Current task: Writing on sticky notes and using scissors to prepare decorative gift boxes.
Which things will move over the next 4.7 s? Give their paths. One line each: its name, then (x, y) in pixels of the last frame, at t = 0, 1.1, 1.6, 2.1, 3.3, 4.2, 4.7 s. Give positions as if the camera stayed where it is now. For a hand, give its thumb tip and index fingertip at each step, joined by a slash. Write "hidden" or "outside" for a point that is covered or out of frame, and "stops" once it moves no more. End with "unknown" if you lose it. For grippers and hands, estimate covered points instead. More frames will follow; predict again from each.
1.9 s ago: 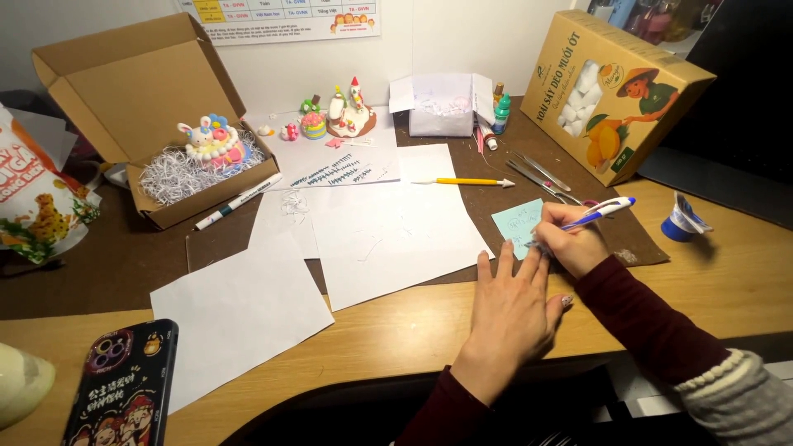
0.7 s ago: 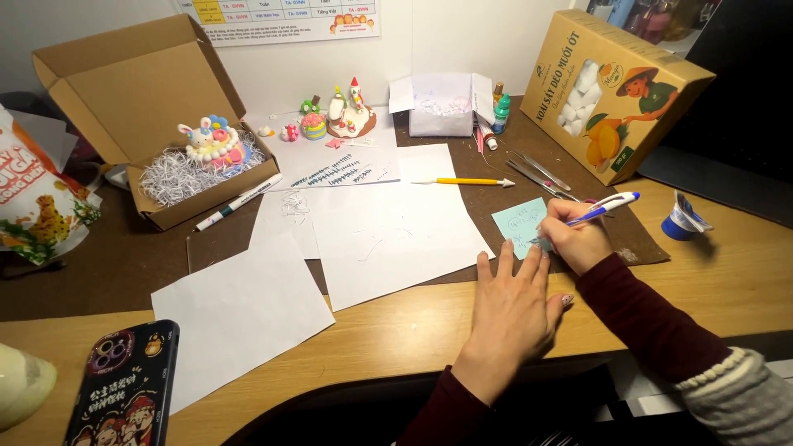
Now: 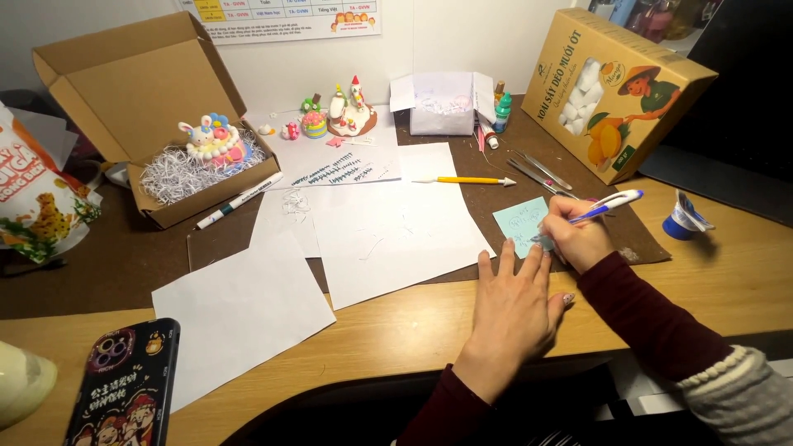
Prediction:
blue and white ballpoint pen: (592, 214) (596, 211) (602, 210) (596, 202) (598, 203) stops

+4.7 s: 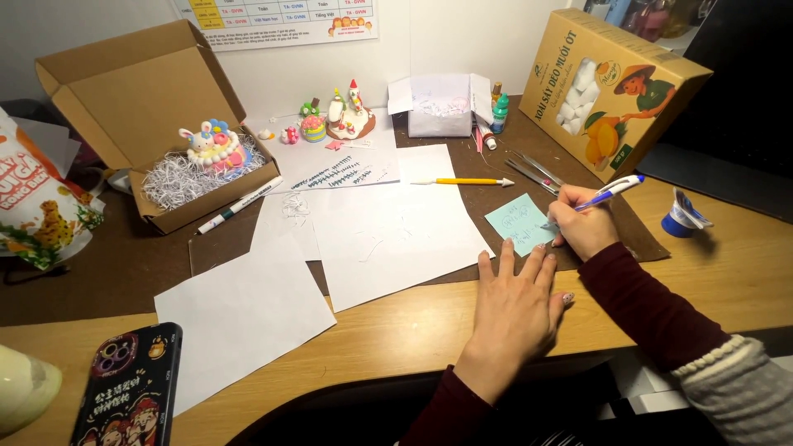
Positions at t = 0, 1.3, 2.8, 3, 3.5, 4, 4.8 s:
blue and white ballpoint pen: (598, 199) (568, 137) hidden (558, 163) stops
yellow sculpting tool with white tips: (465, 181) (465, 181) (465, 181) (460, 183) (461, 170) (474, 122) (463, 164)
thin white paper shred: hidden hidden hidden hidden (370, 247) (372, 233) (408, 230)
left hand: (570, 290)/(551, 257) (571, 288)/(555, 258) (360, 277)/(351, 260) (339, 239)/(331, 219) (366, 248)/(361, 245) (369, 232)/(368, 217) (409, 228)/(403, 220)
right hand: (552, 214)/(553, 221) (573, 135)/(558, 153) (521, 168)/(512, 148) (480, 187)/(459, 167) (467, 181)/(461, 171) (468, 122)/(459, 109) (458, 157)/(454, 131)

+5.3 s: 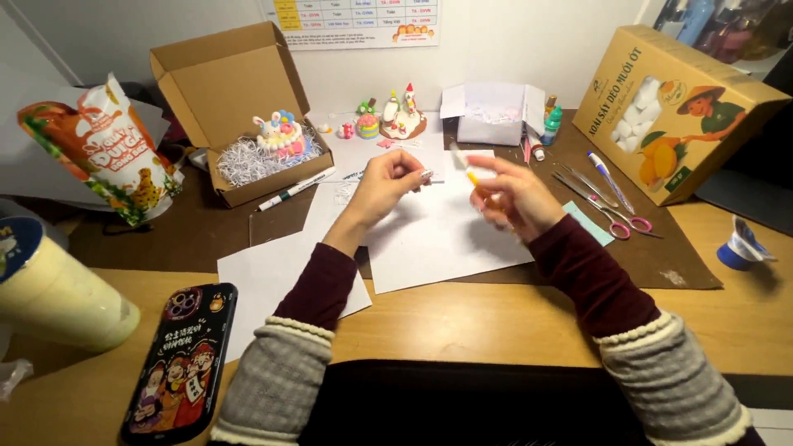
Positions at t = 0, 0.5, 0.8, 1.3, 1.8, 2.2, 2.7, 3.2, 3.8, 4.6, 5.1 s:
yellow sculpting tool with white tips: (477, 183) (465, 212) (471, 206) (479, 201) (482, 194) (490, 185) (474, 212) (487, 189) (473, 212) (470, 216) (481, 214)
thin white paper shred: (428, 176) (430, 171) (437, 181) (415, 193) (443, 201) (447, 208) (431, 188) (437, 201) (435, 189) (432, 190) (425, 179)
left hand: (427, 176)/(425, 171) (428, 173)/(428, 156) (432, 183)/(435, 167) (412, 200)/(423, 184) (433, 203)/(439, 185) (440, 211)/(445, 204) (426, 187)/(433, 186) (433, 198)/(439, 199) (433, 186)/(439, 193) (432, 192)/(438, 195) (427, 172)/(429, 176)
right hand: (482, 182)/(468, 157) (456, 192)/(443, 166) (463, 187)/(451, 165) (471, 183)/(456, 166) (458, 200)/(454, 193) (463, 188)/(464, 185) (459, 193)/(453, 162) (483, 179)/(471, 155) (458, 199)/(438, 179) (456, 204)/(437, 181) (471, 206)/(457, 185)

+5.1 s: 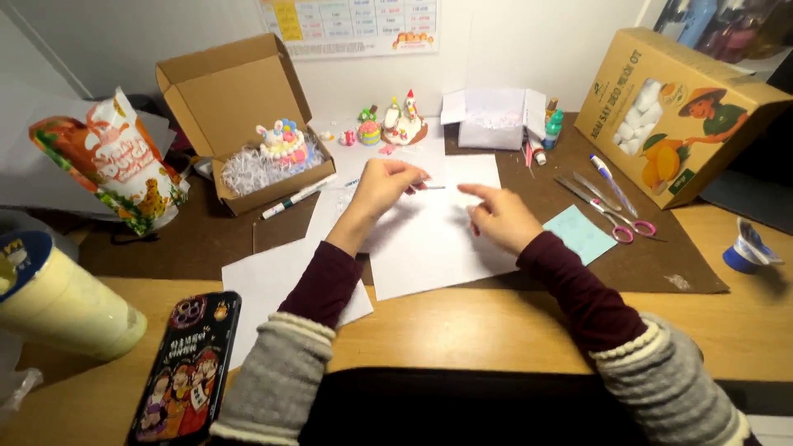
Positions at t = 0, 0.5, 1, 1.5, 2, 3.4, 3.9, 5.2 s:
yellow sculpting tool with white tips: (482, 216) (472, 214) (511, 187) (499, 194) (504, 192) (498, 194) (504, 200) (486, 238)
left hand: (427, 174)/(429, 177) (500, 90)/(507, 82) (452, 153)/(456, 147) (483, 135)/(478, 135) (471, 111)/(476, 104) (425, 175)/(425, 173) (422, 187)/(428, 172) (416, 193)/(418, 190)
right hand: (472, 207)/(458, 186) (472, 219)/(455, 200) (514, 191)/(501, 177) (499, 199)/(489, 187) (506, 195)/(495, 183) (486, 196)/(476, 183) (488, 173)/(469, 160) (477, 230)/(465, 213)

